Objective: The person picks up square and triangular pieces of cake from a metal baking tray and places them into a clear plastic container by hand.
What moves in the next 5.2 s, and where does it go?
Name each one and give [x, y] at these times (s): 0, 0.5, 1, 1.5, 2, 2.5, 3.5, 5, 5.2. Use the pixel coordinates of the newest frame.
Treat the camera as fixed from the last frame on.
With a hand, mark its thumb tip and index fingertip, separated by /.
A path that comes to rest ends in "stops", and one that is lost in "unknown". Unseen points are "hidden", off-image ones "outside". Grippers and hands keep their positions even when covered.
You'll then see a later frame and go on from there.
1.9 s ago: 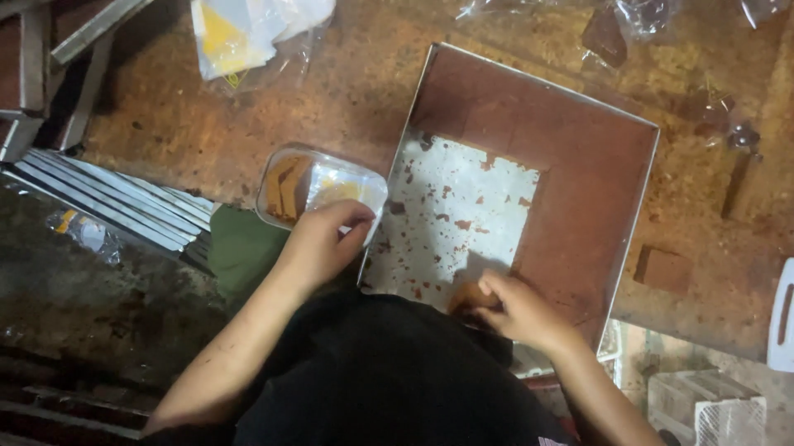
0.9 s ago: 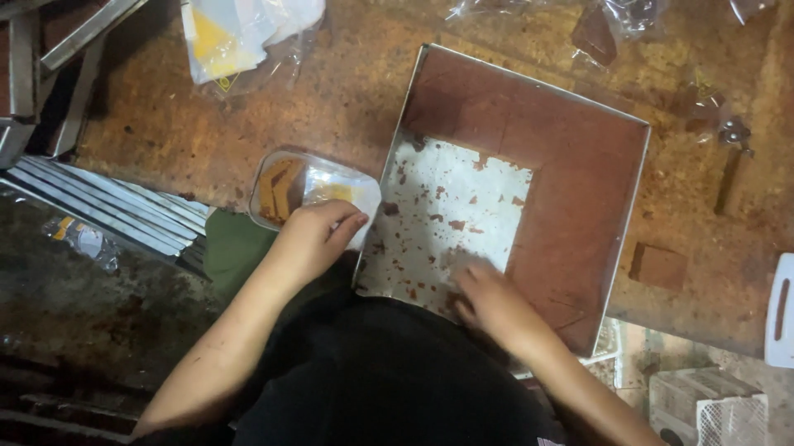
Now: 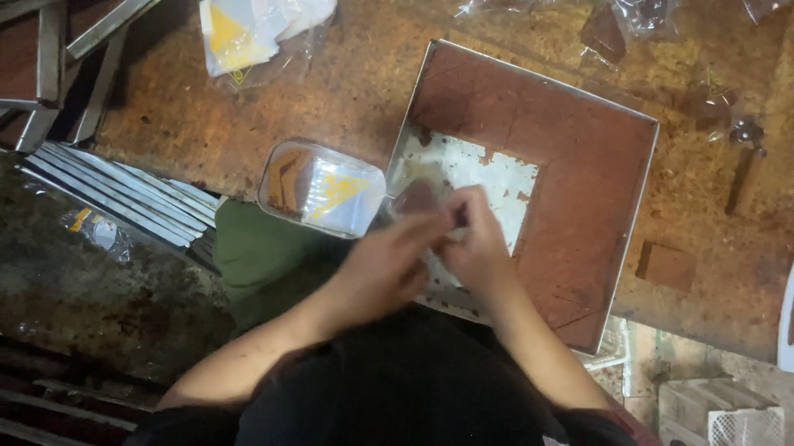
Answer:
triangular cake piece: hidden hidden hidden hidden [389, 256] [425, 198] hidden hidden hidden
left hand: [420, 263]/[451, 225] [378, 229]/[367, 224] [380, 221]/[378, 193] [366, 204]/[375, 193] [357, 206]/[368, 197] [427, 273]/[453, 257] [396, 223]/[417, 180] [373, 229]/[367, 218] [372, 225]/[368, 217]
right hand: [432, 235]/[446, 213] [570, 293]/[566, 271] [587, 346]/[590, 330] [474, 287]/[457, 261] [399, 266]/[400, 250] [451, 235]/[445, 201] [427, 251]/[421, 225] [458, 273]/[446, 234] [440, 296]/[437, 259]

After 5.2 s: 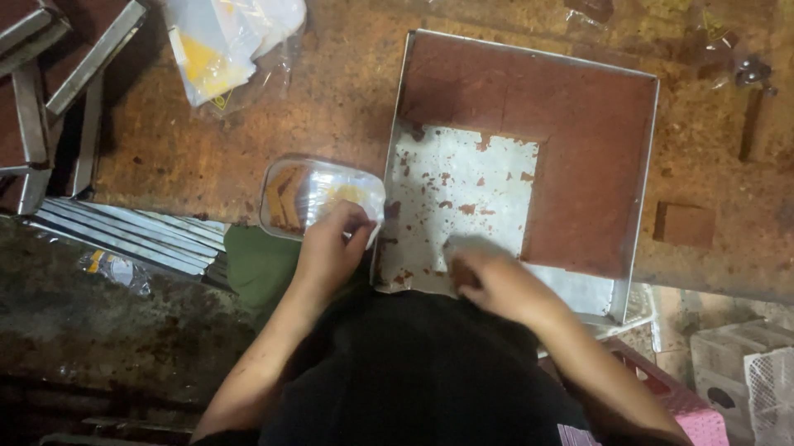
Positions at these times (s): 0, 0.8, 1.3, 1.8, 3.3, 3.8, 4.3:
triangular cake piece: hidden hidden [471, 231] [473, 213] hidden hidden hidden
left hand: [375, 227]/[369, 220] [362, 219]/[369, 207] [367, 227]/[375, 219] [365, 230]/[386, 212] [314, 208]/[256, 187] [309, 214]/[297, 198] [342, 212]/[336, 208]
right hand: [454, 289]/[445, 251] [547, 245]/[522, 216] [468, 257]/[469, 232] [477, 237]/[488, 226] [464, 287]/[460, 257] [462, 280]/[460, 240] [470, 264]/[468, 247]

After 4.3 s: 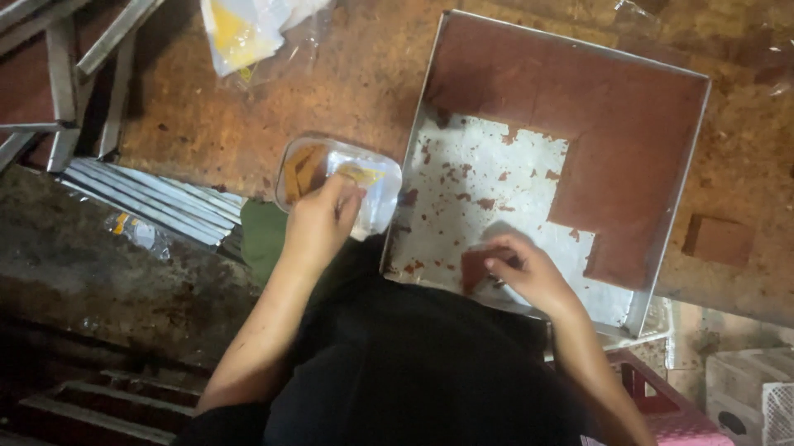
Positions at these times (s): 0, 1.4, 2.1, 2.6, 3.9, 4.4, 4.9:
triangular cake piece: hidden hidden [456, 237] [453, 220] [427, 209] hidden hidden
left hand: [359, 196]/[353, 192] [381, 224]/[378, 221] [384, 189]/[387, 197] [401, 232]/[417, 193] [411, 216]/[429, 169] [392, 200]/[397, 150] [381, 200]/[390, 151]
right hand: [483, 262]/[483, 245] [579, 239]/[592, 151] [455, 264]/[480, 207] [480, 237]/[487, 218] [456, 240]/[435, 210] [405, 246]/[422, 189] [411, 205]/[422, 164]

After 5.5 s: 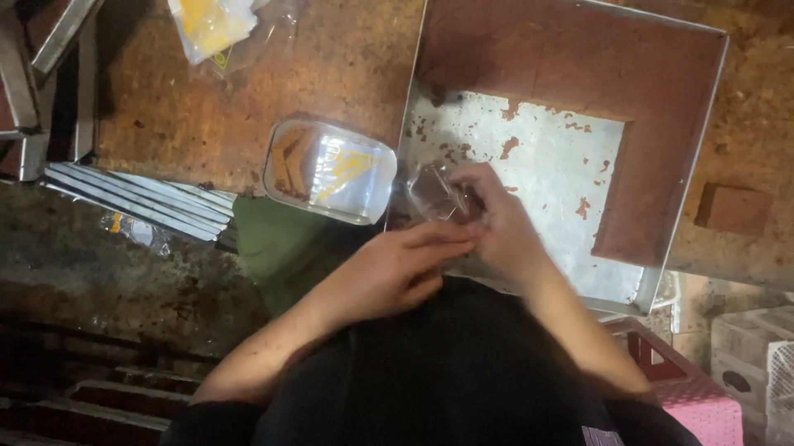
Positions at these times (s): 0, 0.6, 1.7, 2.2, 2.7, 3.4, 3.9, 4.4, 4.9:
triangular cake piece: [426, 239] [419, 241] [449, 205] hidden hidden hidden hidden hidden hidden
triangular cake piece: hidden hidden hidden [428, 251] [428, 219] hidden hidden hidden hidden
triangular cake piece: hidden hidden hidden hidden hidden hidden hidden [618, 161] [485, 169]
triangular cake piece: hidden hidden hidden hidden hidden hidden hidden [596, 199] [579, 241]
left hand: [439, 278]/[472, 251] [384, 200]/[385, 189] [454, 260]/[480, 216] [390, 204]/[381, 196] [408, 224]/[421, 181] [381, 180]/[387, 175] [378, 162]/[389, 160] [377, 154]/[389, 154] [412, 208]/[437, 169]
right hand: [449, 227]/[445, 184] [431, 264]/[438, 241] [467, 227]/[467, 209] [432, 257]/[424, 202] [439, 235]/[424, 205] [597, 259]/[594, 215] [614, 169]/[621, 139] [606, 180]/[633, 165] [505, 211]/[497, 184]

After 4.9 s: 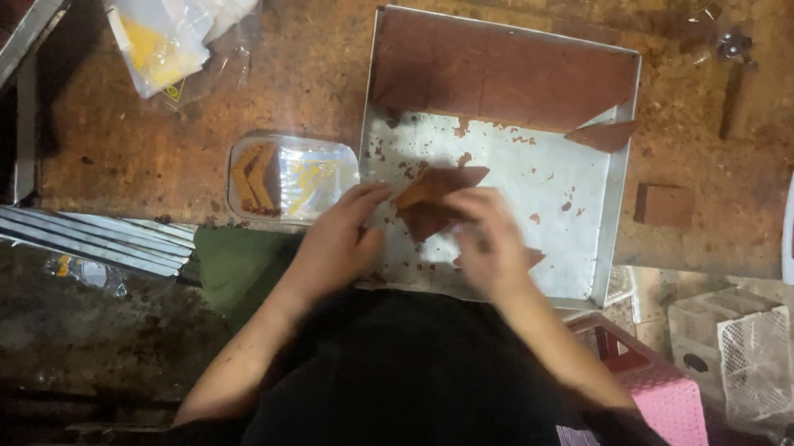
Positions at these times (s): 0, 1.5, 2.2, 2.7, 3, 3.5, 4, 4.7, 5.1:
triangular cake piece: [429, 185] [429, 185] [429, 185] [429, 185] [429, 185] [429, 185] [429, 185] [432, 175] [445, 198]
triangular cake piece: [462, 179] [462, 179] [462, 179] [462, 179] [462, 179] [462, 179] [462, 179] [456, 178] [475, 206]
triangular cake piece: hidden [512, 278] [403, 232] hidden hidden hidden hidden hidden hidden
triangular cake piece: [528, 258] [528, 258] [528, 258] [528, 258] [461, 210] [456, 161] [384, 221] hidden hidden
left hand: [373, 229]/[393, 190] [334, 204]/[347, 201] [384, 236]/[406, 198] [348, 211]/[347, 202] [348, 208]/[350, 191] [360, 231]/[376, 194] [387, 235]/[401, 193] [350, 204]/[350, 204] [360, 220]/[363, 209]
right hand: [460, 225]/[448, 200] [514, 275]/[519, 228] [420, 260]/[406, 239] [531, 167]/[536, 136] [497, 198]/[505, 183] [510, 185]/[490, 156] [432, 247]/[406, 220] [443, 199]/[442, 175] [467, 216]/[460, 197]

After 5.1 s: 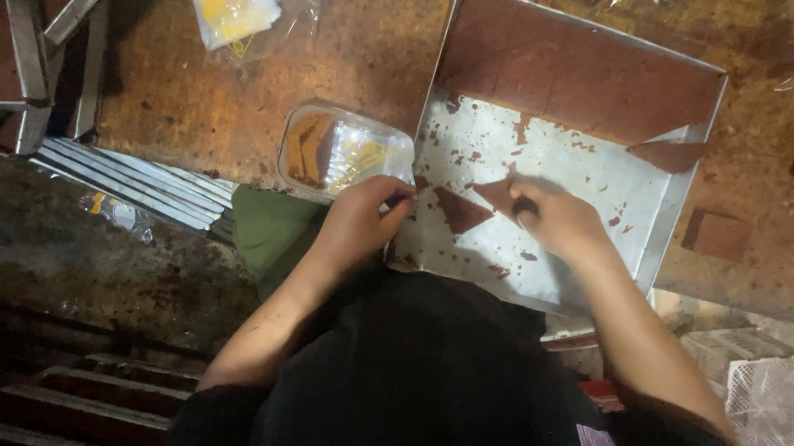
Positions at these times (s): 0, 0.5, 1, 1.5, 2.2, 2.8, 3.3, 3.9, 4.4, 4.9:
triangular cake piece: [460, 212] [460, 212] [460, 212] [460, 212] [460, 212] [460, 212] [451, 218] [443, 224] [466, 205] [477, 190]
triangular cake piece: [499, 195] [505, 205] [511, 208] [488, 221] [485, 220] [483, 219] [456, 220] hidden hidden hidden
triangular cake piece: [524, 207] [533, 231] [545, 230] [540, 248] [482, 224] hidden hidden hidden hidden hidden
left hand: [410, 203]/[415, 193] [426, 220]/[429, 208] [423, 227]/[428, 219] [428, 228]/[431, 225] [460, 240]/[478, 202] [406, 199]/[394, 191] [434, 223]/[455, 178] [404, 189]/[407, 186] [433, 209]/[444, 157] [461, 245]/[481, 224]
right hand: [516, 216]/[510, 195] [543, 260]/[526, 233] [527, 242]/[536, 228] [569, 214]/[555, 203] [473, 253]/[468, 222] [483, 223]/[501, 187] [463, 236]/[448, 205] [431, 233]/[441, 178] [465, 227]/[459, 197] [497, 199]/[468, 173]

